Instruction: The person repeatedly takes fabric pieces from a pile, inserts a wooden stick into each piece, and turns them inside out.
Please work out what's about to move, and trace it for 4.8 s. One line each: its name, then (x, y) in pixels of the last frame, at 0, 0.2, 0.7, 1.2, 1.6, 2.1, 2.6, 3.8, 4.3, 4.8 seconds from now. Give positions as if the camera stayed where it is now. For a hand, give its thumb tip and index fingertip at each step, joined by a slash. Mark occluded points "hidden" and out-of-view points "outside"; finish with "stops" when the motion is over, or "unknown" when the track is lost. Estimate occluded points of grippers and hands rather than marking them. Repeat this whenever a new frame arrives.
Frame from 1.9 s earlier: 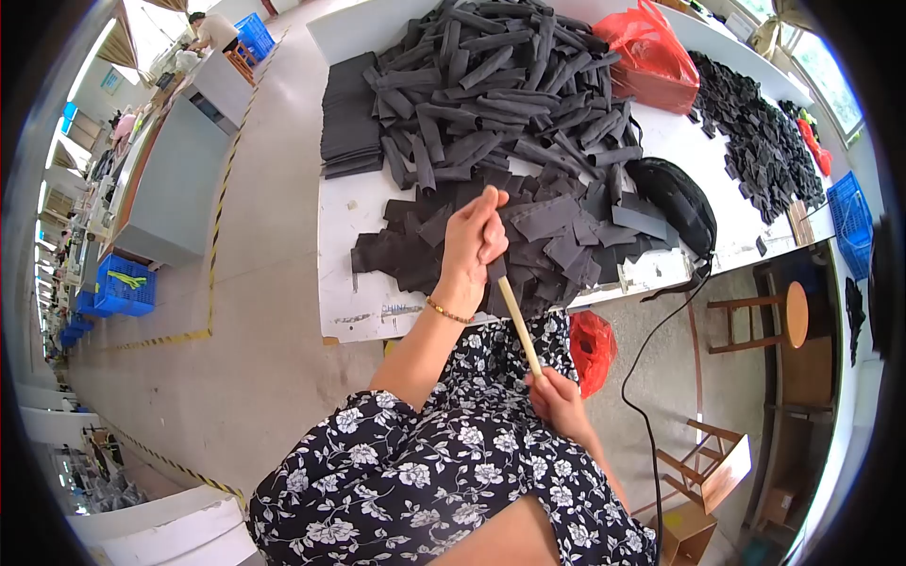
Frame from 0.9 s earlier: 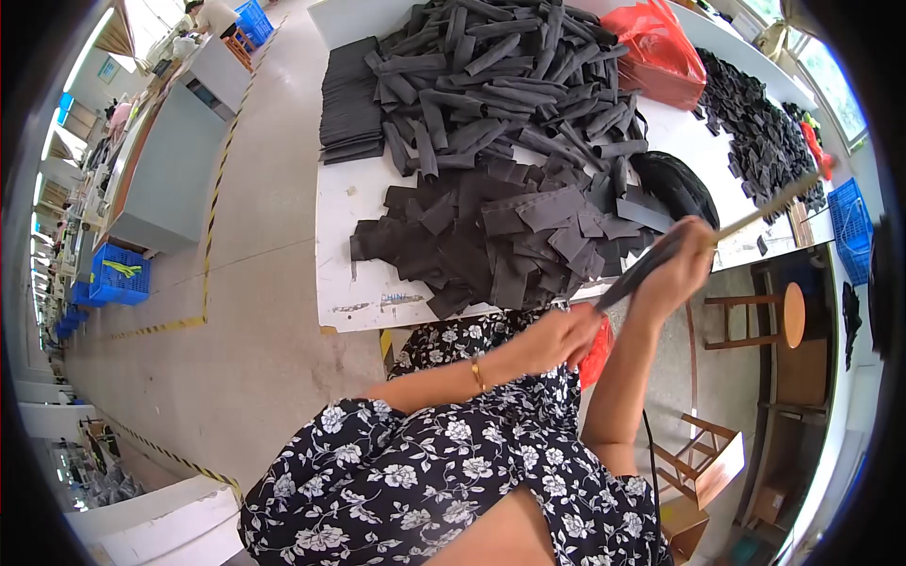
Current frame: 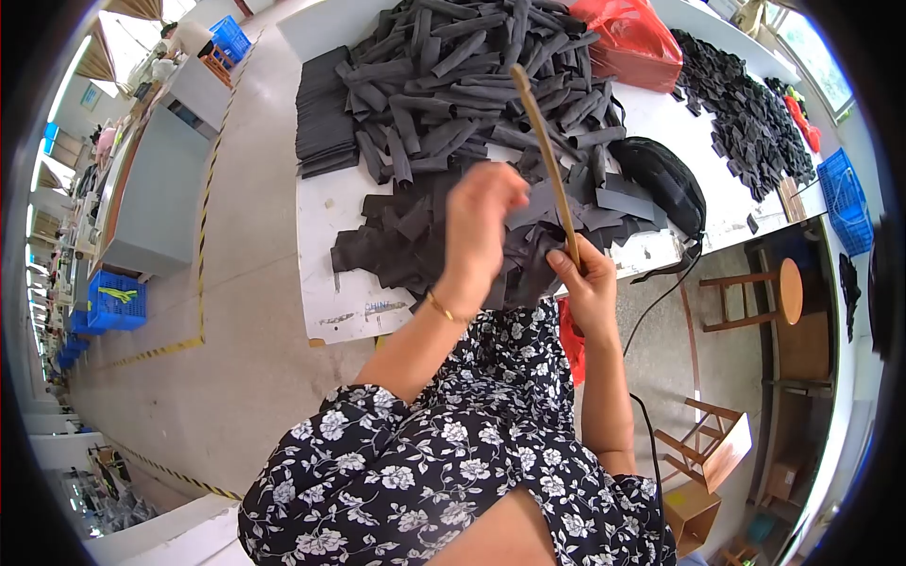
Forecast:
wooden stick: (549, 167) (579, 166) (610, 169) (558, 283) (528, 279) (517, 236) (496, 290) (744, 164) (595, 145) (587, 159)
dark gray fabric sleeve: hidden hidden (528, 203) (499, 199) (492, 214) (513, 227) (479, 236) (631, 219) (560, 239) (544, 273)
left hand: (501, 167)/(518, 184) (548, 234)/(551, 233) (539, 183)/(519, 173) (506, 164)/(500, 169) (506, 166)/(481, 164) (510, 219)/(511, 212) (474, 177)/(483, 203) (559, 336)/(547, 360) (546, 224)/(545, 220) (443, 161)/(473, 179)
right hand: (550, 249)/(561, 264) (559, 246)/(565, 254) (617, 234)/(604, 227) (585, 341)/(583, 332) (558, 345)/(556, 338) (536, 296)/(521, 296) (513, 350)/(507, 352) (688, 180)/(677, 175) (558, 233)/(564, 224) (556, 241)/(562, 249)

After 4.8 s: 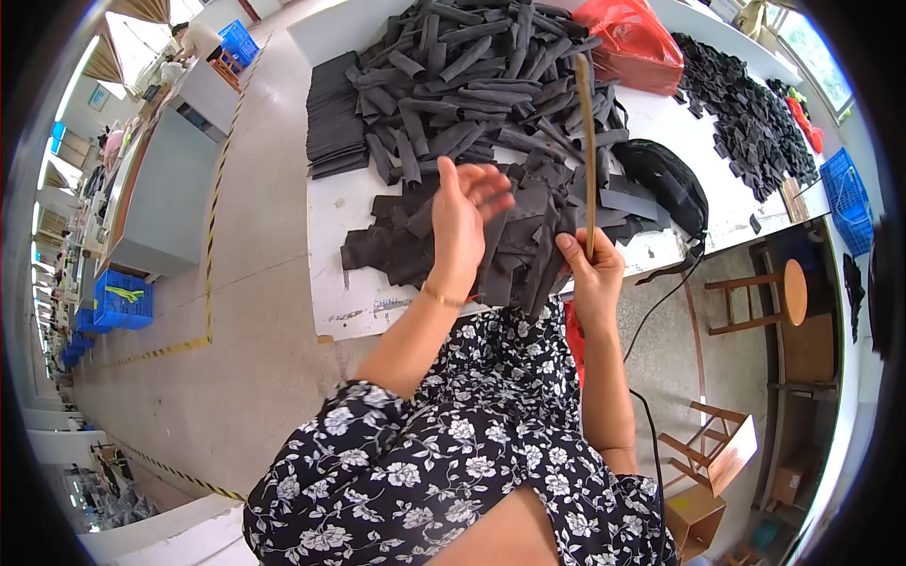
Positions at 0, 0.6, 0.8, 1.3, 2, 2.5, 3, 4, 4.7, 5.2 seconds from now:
wooden stick: (589, 156) (547, 37) (592, 121) (567, 228) (464, 225) (530, 301) (556, 163) (604, 78) (596, 137) (581, 174)
dark gray fabric sleeve: (486, 207) (486, 207) (488, 207) (475, 216) (445, 222) (441, 229) (474, 241) (566, 228) (537, 232) (527, 260)
left hand: (452, 159)/(480, 175) (503, 134)/(479, 148) (511, 209)/(497, 207) (472, 223)/(467, 214) (456, 208)/(471, 206) (421, 168)/(437, 169) (440, 178)/(455, 183) (539, 276)/(543, 307) (530, 206)/(534, 205) (451, 153)/(469, 155)
right hand: (560, 235)/(566, 243) (553, 75)/(550, 79) (601, 183)/(592, 178) (633, 257)/(630, 240) (503, 281)/(503, 281) (556, 358)/(563, 368) (518, 240)/(519, 237) (597, 164)/(611, 165) (545, 221)/(557, 214) (540, 246)/(540, 252)

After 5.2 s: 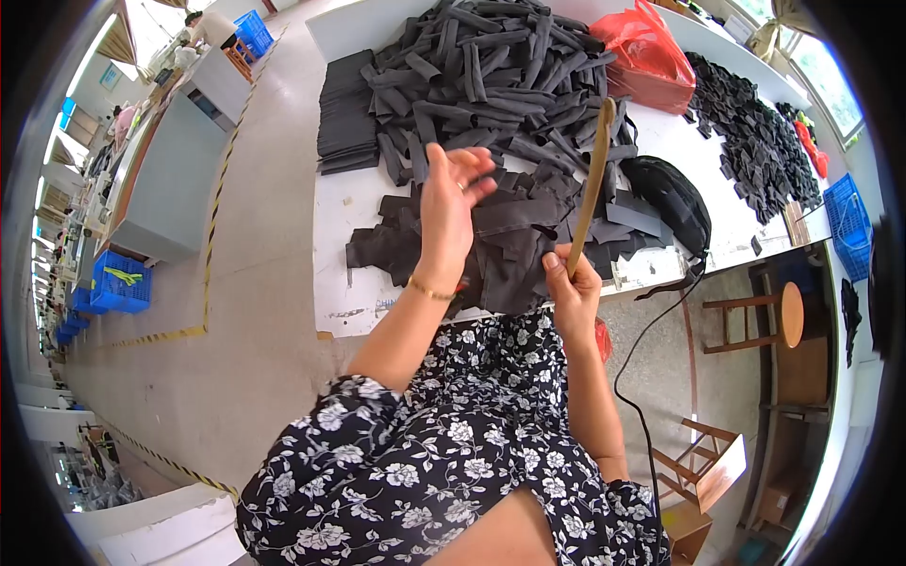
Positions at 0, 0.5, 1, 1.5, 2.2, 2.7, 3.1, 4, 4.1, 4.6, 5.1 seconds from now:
wooden stick: (592, 188) (610, 71) (616, 245) (583, 247) (496, 266) (587, 254) (581, 154) (644, 188) (629, 184) (646, 197) (675, 266)
dark gray fabric sleeve: (512, 215) (512, 215) (541, 204) (579, 245) (482, 228) (521, 243) (561, 254) (559, 251) (552, 255) (538, 154) hidden
left hand: (468, 159)/(484, 162) (485, 103)/(465, 97) (544, 192)/(542, 190) (582, 240)/(577, 235) (487, 189)/(497, 198) (463, 175)/(482, 182) (562, 239)/(557, 257) (536, 214)/(539, 213) (528, 210)/(537, 210) (538, 194)/(536, 194) (616, 227)/(608, 226)
right hand: (547, 256)/(547, 262) (604, 146)/(591, 136) (659, 289)/(658, 282) (621, 280)/(619, 272) (519, 323)/(520, 321) (550, 298)/(569, 286) (579, 229)/(580, 239) (571, 242)/(570, 249) (570, 241)/(563, 248) (619, 220)/(613, 213) (660, 315)/(656, 309)

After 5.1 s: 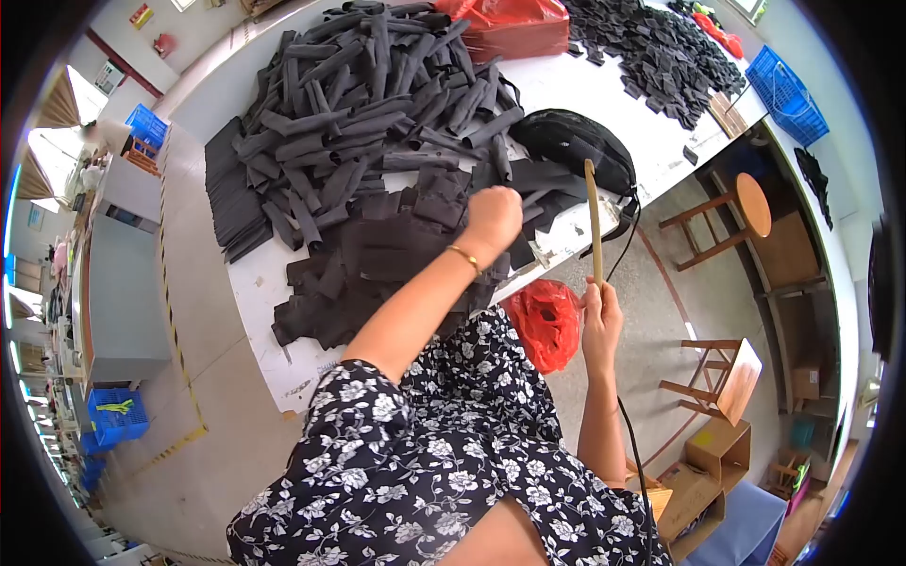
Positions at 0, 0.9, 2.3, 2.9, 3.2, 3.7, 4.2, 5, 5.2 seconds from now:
wooden stick: (595, 226) (434, 236) (488, 250) (541, 204) (551, 101) (630, 80) (594, 80) (562, 235) (492, 268)
dark gray fabric sleeve: (518, 243) (432, 231) (408, 290) (469, 274) (431, 262) (491, 216) (390, 168) hidden hidden
dark gray fabric sleeve: hidden hidden hidden hidden hidden (471, 244) (471, 244) (499, 235) (405, 203)
left hand: (518, 206)/(509, 208) (419, 266)/(407, 256) (334, 237)/(354, 239) (410, 354)/(403, 371) (371, 302)/(327, 254) (379, 321)/(392, 315) (387, 177)/(396, 183) (491, 199)/(480, 202) (395, 180)/(394, 186)
right hand: (594, 286)/(589, 280) (472, 303)/(464, 293) (432, 308)/(435, 302) (510, 210)/(512, 226) (489, 204)/(485, 227) (561, 163)/(545, 189) (537, 171)/(516, 160) (569, 306)/(558, 305) (533, 331)/(525, 322)

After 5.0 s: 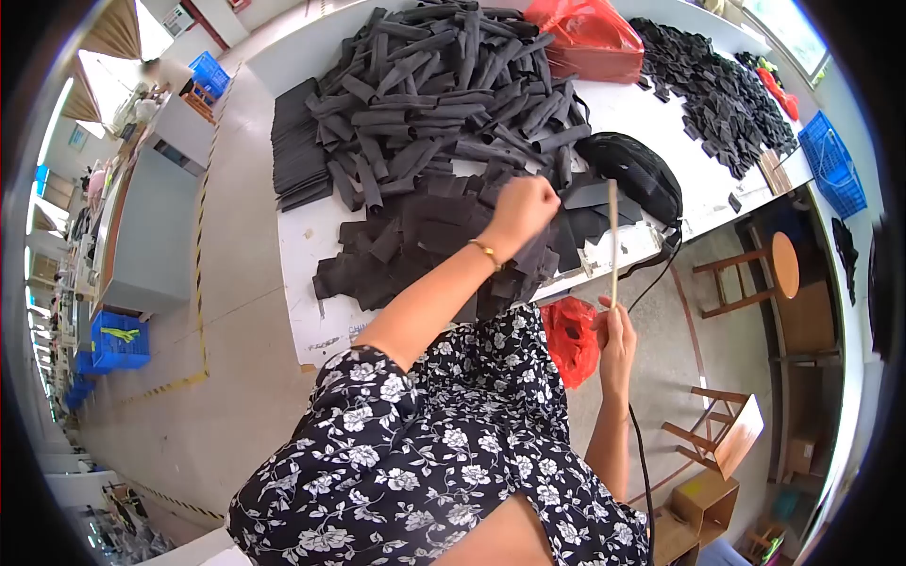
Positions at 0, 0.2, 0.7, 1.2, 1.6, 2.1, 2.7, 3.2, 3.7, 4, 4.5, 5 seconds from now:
wooden stick: (614, 243) (547, 259) (510, 270) (458, 224) (410, 191) (595, 219) (581, 257) (545, 251) (447, 244) (439, 251) (443, 280) (477, 300)
dark gray fabric sleeve: (556, 233) (484, 180) (469, 195) (529, 291) (516, 189) (521, 200) (525, 207) (533, 242) (445, 249) (415, 238) (411, 263) (439, 262)
left hand: (555, 199)/(545, 200) (478, 159)/(474, 165) (471, 198)/(466, 204) (487, 234)/(501, 225) (411, 199)/(411, 195) (527, 215)/(530, 197) (529, 198)/(527, 193) (543, 252)/(540, 245) (433, 245)/(444, 235) (429, 244)/(439, 237) (401, 232)/(427, 238) (399, 209)/(433, 205)
right hand: (610, 309)/(599, 307) (573, 325)/(567, 315) (532, 309)/(534, 298) (496, 283)/(491, 281) (465, 214)/(467, 215) (602, 281)/(590, 282) (614, 308)/(611, 303) (579, 294)/(577, 280) (476, 305)/(474, 294) (468, 313)/(470, 308) (465, 333)/(462, 337) (502, 354)/(501, 364)

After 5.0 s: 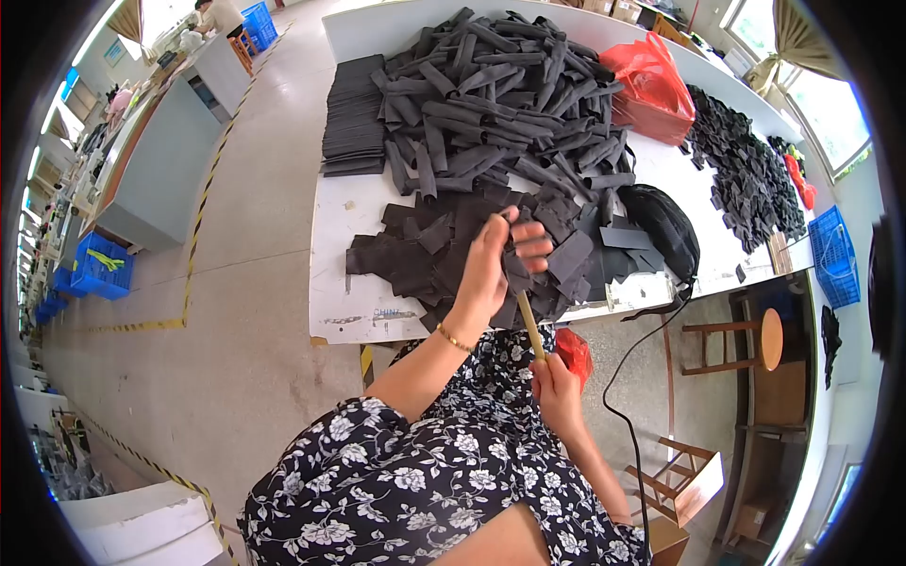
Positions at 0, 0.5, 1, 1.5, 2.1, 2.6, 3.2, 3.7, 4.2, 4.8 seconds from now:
wooden stick: (525, 308) (487, 382) (539, 271) (562, 210) (530, 285) (517, 239) (517, 249) (472, 380) (552, 197) (603, 119)
dark gray fabric sleeve: (515, 265) (382, 175) (480, 218) (518, 259) (470, 209) (513, 234) (512, 240) (414, 223) (505, 274) (562, 235)
left hand: (492, 205)/(516, 210) (363, 160)/(384, 167) (463, 199)/(475, 189) (496, 214)/(519, 209) (456, 185)/(476, 182) (513, 235)/(536, 237) (512, 241)/(538, 247) (354, 157)/(375, 166) (481, 210)/(486, 204) (493, 224)/(504, 235)
right hand: (539, 363)/(534, 373) (527, 425)/(522, 437) (553, 337)/(548, 333) (531, 282)/(539, 276) (561, 349)/(556, 337) (535, 306)/(528, 307) (520, 315)/(512, 316) (514, 420)/(510, 432) (533, 266)/(529, 274) (590, 197)/(583, 216)

